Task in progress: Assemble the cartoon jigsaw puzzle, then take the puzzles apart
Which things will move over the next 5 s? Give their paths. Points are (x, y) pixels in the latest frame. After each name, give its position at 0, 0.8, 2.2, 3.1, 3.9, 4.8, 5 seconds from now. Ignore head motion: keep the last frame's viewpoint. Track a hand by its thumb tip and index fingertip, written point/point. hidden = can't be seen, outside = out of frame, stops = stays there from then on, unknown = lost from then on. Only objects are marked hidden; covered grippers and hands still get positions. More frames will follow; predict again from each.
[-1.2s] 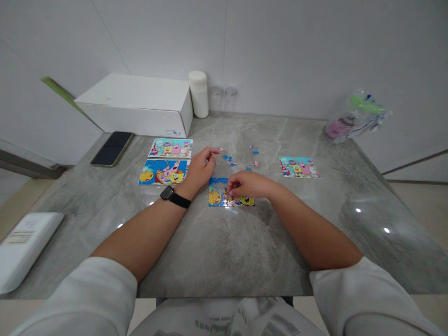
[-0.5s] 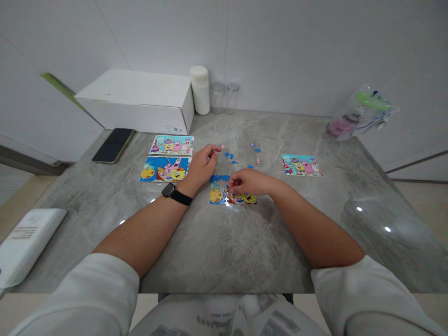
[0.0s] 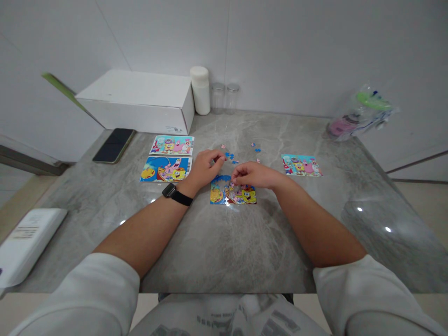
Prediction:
multicolored jigsaw piece: (234, 180) (240, 187) (234, 185) (228, 191) stops
left hand: (224, 158)/(226, 162) (227, 205)/(231, 203) (225, 192)/(225, 188) (227, 193)/(226, 198) (228, 204)/(232, 202) stops
right hand: (233, 185)/(233, 184) (241, 187)/(241, 189) (236, 183)/(235, 184) (229, 192)/(225, 191) (233, 193)/(229, 194) (231, 192)/(229, 191) (236, 182)/(233, 183)

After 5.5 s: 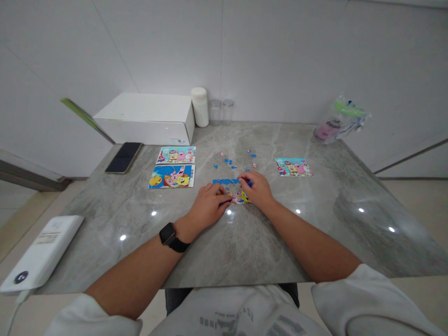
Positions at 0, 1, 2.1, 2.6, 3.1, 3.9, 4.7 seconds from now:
left hand: (230, 203)/(234, 199) (214, 199)/(215, 185) (217, 193)/(216, 184) (188, 165)/(189, 184) (189, 166)/(191, 181) (188, 164)/(186, 188) (187, 165)/(185, 188)
right hand: (240, 179)/(237, 181) (256, 184)/(252, 178) (250, 193)/(247, 187) (266, 174)/(263, 174) (266, 175)/(262, 176) (267, 173)/(263, 174) (254, 168)/(250, 167)

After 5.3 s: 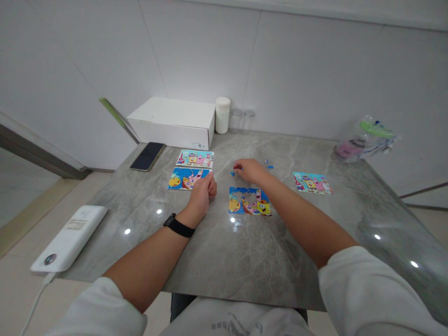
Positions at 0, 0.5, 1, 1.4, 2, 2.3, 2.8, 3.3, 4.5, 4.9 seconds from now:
blue jigsaw piece: (232, 174) (232, 174) (237, 176) (239, 187) (236, 191) (238, 195) (238, 196) stops
left hand: (214, 171)/(208, 191) (215, 171)/(209, 191) (217, 174)/(213, 193) (232, 187)/(229, 191) (235, 192)/(233, 197) (235, 202)/(236, 193) (236, 208)/(237, 194) (236, 208)/(236, 196) (236, 209)/(236, 197) (237, 209)/(238, 201)
right hand: (237, 170)/(234, 169) (233, 175)/(232, 173) (238, 178)/(237, 177) (240, 188)/(240, 186) (238, 193)/(236, 192) (244, 197)/(239, 197) (242, 198)/(238, 197) (241, 197)/(238, 197) (248, 187)/(246, 186) (243, 196)/(243, 191)

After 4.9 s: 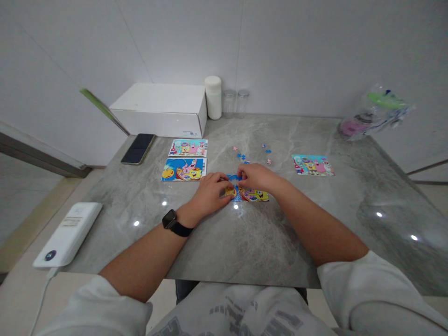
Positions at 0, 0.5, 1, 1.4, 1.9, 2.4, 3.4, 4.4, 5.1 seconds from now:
blue jigsaw piece: (239, 155) (239, 155) (239, 155) (239, 155) (239, 155) (239, 155) (239, 155) (240, 157) (224, 168)
left hand: (233, 196)/(234, 188) (233, 193)/(234, 184) (206, 162)/(210, 175) (206, 162)/(209, 175) (210, 164)/(212, 176) (209, 163)/(212, 174) (214, 164)/(218, 174) (214, 164)/(220, 174) (225, 172)/(223, 175)
right hand: (239, 183)/(239, 178) (238, 183)/(238, 178) (252, 159)/(252, 161) (262, 153)/(262, 154) (277, 145)/(277, 148) (280, 144)/(280, 146) (256, 160)/(254, 158) (239, 159)/(238, 158) (225, 166)/(225, 163)

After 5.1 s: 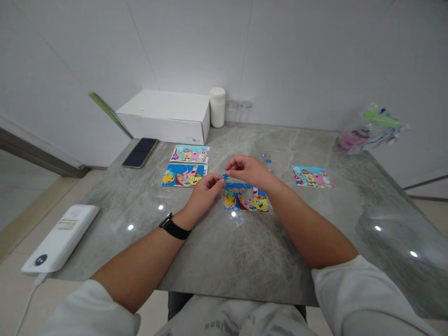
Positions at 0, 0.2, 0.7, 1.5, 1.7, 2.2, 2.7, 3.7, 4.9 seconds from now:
blue jigsaw piece: (225, 176) (225, 178) (226, 182) (230, 188) stops
left hand: (226, 180)/(224, 183) (224, 178)/(222, 183) (224, 181)/(223, 186) (230, 201)/(229, 187) (229, 201)/(229, 188) (229, 200)/(229, 188) (229, 200)/(229, 189) (230, 201)/(230, 191) (217, 178)/(216, 190)
right hand: (226, 175)/(226, 171) (226, 179)/(226, 175) (229, 183)/(227, 181) (235, 189)/(232, 189) (235, 189)/(232, 189) (234, 188)/(230, 187) (233, 187)/(230, 186) (233, 188)/(233, 185) (272, 149)/(273, 151)

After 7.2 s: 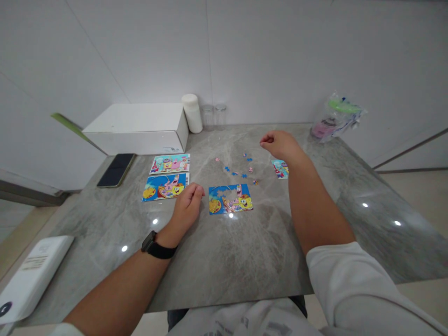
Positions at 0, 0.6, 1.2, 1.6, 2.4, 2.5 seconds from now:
blue jigsaw piece: (249, 159) (249, 159) (249, 159) (249, 159) (243, 156) (237, 157)
right hand: (263, 145)/(261, 145) (264, 155)/(263, 155) (264, 157)/(262, 158) (257, 157)/(254, 156) (247, 159)/(242, 158) (239, 159)/(236, 159)

